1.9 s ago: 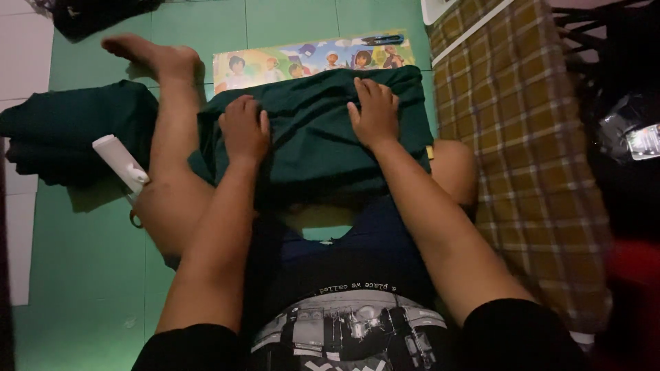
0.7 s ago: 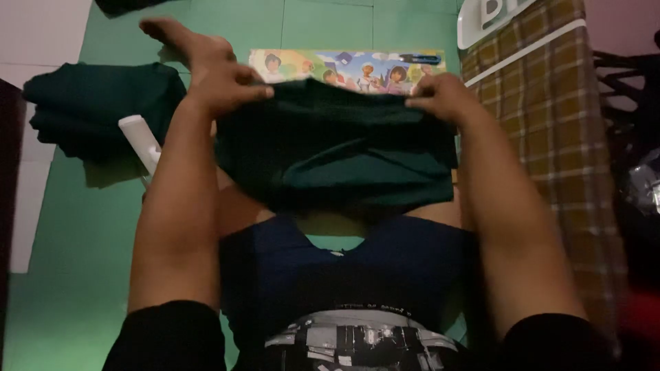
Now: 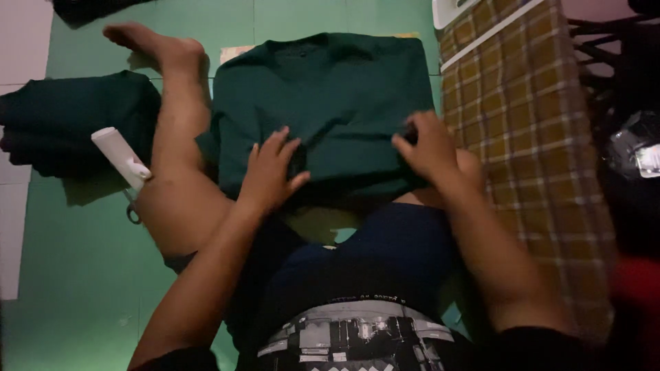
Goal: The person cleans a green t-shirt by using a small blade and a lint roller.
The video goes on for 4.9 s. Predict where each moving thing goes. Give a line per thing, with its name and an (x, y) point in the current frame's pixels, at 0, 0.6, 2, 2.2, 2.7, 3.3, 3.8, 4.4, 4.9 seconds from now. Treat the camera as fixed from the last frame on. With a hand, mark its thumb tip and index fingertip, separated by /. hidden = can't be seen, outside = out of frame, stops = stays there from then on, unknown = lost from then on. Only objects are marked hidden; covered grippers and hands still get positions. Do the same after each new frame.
dark green t-shirt: (324, 115) (326, 133) (321, 130) (321, 130) (321, 130) (321, 130) (321, 130) (328, 123) (329, 124)
white lint roller: (121, 157) (121, 157) (115, 156) (107, 151) (228, 85) (372, 86) stops
small blue thread snips: (397, 42) (397, 42) (368, 38) (302, 66) (245, 116) (271, 118) stops
left hand: (303, 174)/(296, 139) (267, 200)/(254, 189) (151, 162)/(151, 171) (134, 173)/(140, 172) (266, 152)/(254, 127) (257, 137)/(240, 112) (244, 132)/(230, 121) (232, 111)/(231, 112) (203, 107)/(203, 106)
right hand: (395, 138)/(407, 123) (416, 180)/(424, 173) (366, 46)/(372, 44) (312, 69)/(306, 62) (255, 136)/(242, 124) (386, 106)/(392, 98) (382, 104)/(392, 100) stops

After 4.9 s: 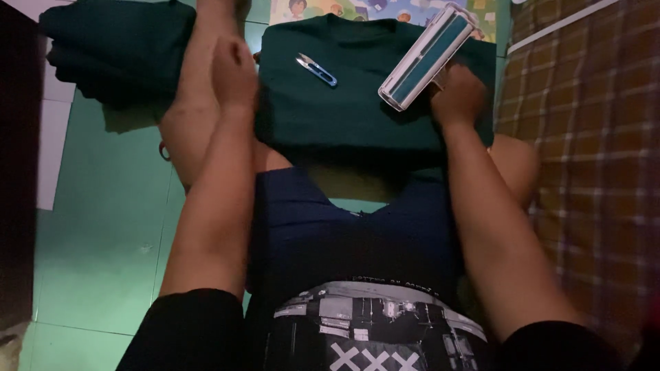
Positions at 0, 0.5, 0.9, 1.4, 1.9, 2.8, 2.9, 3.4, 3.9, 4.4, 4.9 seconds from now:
dark green t-shirt: (373, 91) (375, 90) (375, 90) (375, 90) (375, 90) (376, 93) (375, 94) (366, 79) stops
white lint roller: (427, 58) (424, 63) (428, 61) (428, 57) (427, 60) (469, 37) (477, 34) (504, 3) (472, 25) (458, 42) (481, 20)
small blue thread snips: (318, 70) (318, 70) (318, 70) (313, 64) (156, 105) hidden hidden hidden (186, 170) stops
left hand: (246, 51)/(247, 49) (333, 96)/(334, 85) (318, 91)/(298, 90) (315, 85)/(295, 74) (168, 124)/(163, 120) (286, 35)/(279, 36) (280, 27)/(275, 29) (260, 12)/(259, 1) (410, 30)/(427, 8) (416, 6)/outside (355, 56)/(346, 22)
right hand: (433, 80)/(444, 79) (435, 82)/(443, 81) (431, 75)/(444, 75) (432, 77)/(446, 71) (433, 75)/(447, 80) (484, 61)/(484, 45) (481, 53)/(483, 36) (518, 33)/(513, 6) (477, 40)/(488, 33) (463, 55)/(475, 55) (470, 33)/(481, 20)

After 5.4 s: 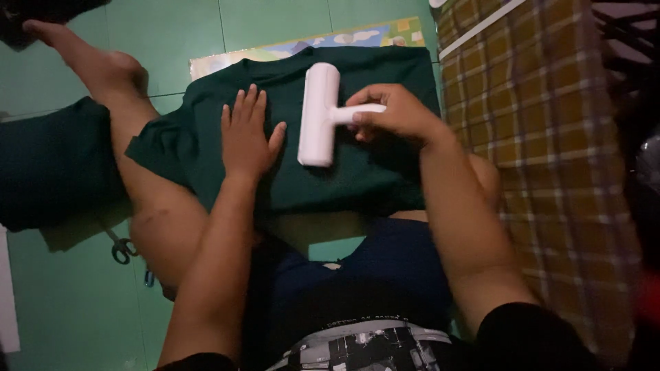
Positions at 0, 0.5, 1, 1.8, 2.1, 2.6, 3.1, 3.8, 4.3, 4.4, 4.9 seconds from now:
dark green t-shirt: (304, 132) (304, 132) (304, 132) (304, 132) (304, 132) (304, 132) (304, 132) (304, 132) (322, 127) (323, 122) (319, 114)
white lint roller: (320, 114) (372, 98) (371, 103) (376, 115) (330, 138) (367, 127) (437, 118) (372, 84) (416, 63) (414, 60) (388, 61)
left hand: (284, 123)/(264, 93) (284, 125)/(266, 93) (283, 126)/(267, 91) (301, 147)/(282, 116) (288, 149)/(279, 120) (285, 150)/(274, 120) (286, 148)/(275, 120) (295, 151)/(278, 119) (287, 114)/(267, 83) (279, 102)/(257, 73) (270, 89)/(248, 60)
right hand: (357, 119)/(350, 105) (415, 73)/(408, 78) (426, 83)/(418, 88) (431, 94)/(432, 99) (367, 115)/(368, 117) (412, 106)/(416, 106) (489, 96)/(498, 98) (423, 64)/(422, 72) (467, 34)/(463, 46) (464, 29)/(456, 41) (438, 26)/(441, 30)

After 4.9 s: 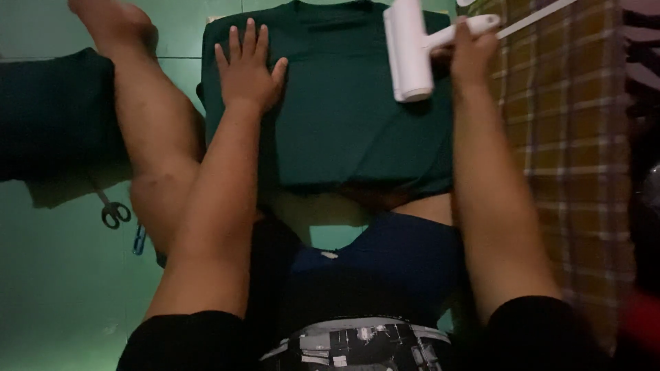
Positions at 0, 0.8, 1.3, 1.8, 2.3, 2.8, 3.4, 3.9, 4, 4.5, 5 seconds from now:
white lint roller: (408, 49) (417, 121) (355, 142) (443, 135) (398, 98) (351, 97) (366, 153) (398, 147) (375, 161) (479, 126) (369, 124)
left hand: (284, 60)/(264, 26) (307, 102)/(293, 70) (312, 122)/(308, 92) (288, 126)/(270, 92) stops
right hand: (465, 19)/(467, 24) (468, 91)/(469, 97) (407, 109)/(407, 114) (490, 101)/(491, 108) (449, 62)/(455, 70) (403, 55)/(406, 62) (420, 111)/(420, 116) (456, 113)/(463, 114) (428, 123)/(432, 125) (538, 108)/(535, 111) (427, 131)/(440, 126)

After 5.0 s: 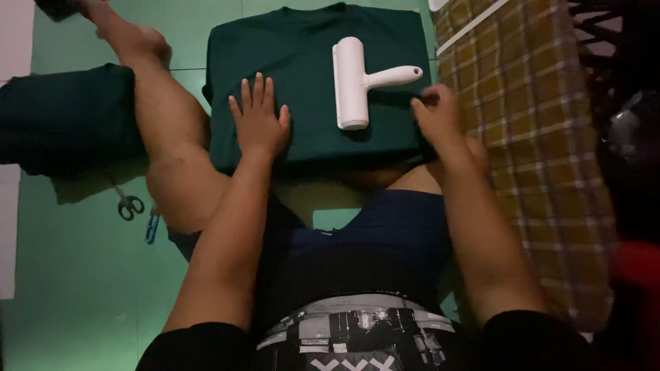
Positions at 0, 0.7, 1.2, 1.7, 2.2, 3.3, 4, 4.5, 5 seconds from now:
white lint roller: (351, 83) (351, 83) (351, 83) (351, 83) (349, 81) (399, 80) (394, 96) (344, 112) (353, 105)
left hand: (285, 106)/(269, 79) (284, 107)/(268, 80) (285, 107)/(268, 81) (284, 111)/(268, 84) (301, 79)/(289, 53) (282, 98)/(266, 70) (276, 110)/(256, 82) stops
right hand: (410, 101)/(421, 96) (436, 150)/(442, 130) (438, 120)/(436, 117) (413, 94)/(420, 70) (390, 66)/(391, 61) (427, 70)/(427, 68) (422, 81)/(430, 84) (372, 92)/(379, 95) (387, 78)/(385, 83)

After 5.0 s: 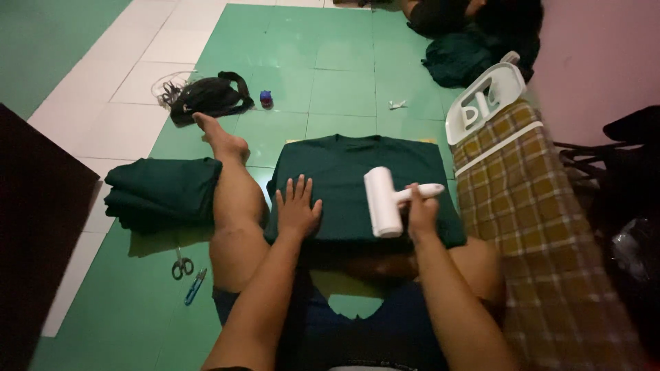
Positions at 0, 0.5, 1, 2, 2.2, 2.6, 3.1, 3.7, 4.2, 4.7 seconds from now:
white lint roller: (383, 202) (408, 208) (408, 207) (408, 206) (409, 196) (389, 209) (389, 197) (434, 192) (407, 197) (400, 219)
right hand: (411, 186)/(409, 190) (438, 195)/(436, 202) (436, 192)/(434, 196) (435, 190)/(433, 193) (438, 186)/(437, 189) (414, 193)/(416, 198) (417, 187)/(422, 188) (458, 180)/(467, 184) (430, 184)/(438, 188) (429, 204)/(439, 207)

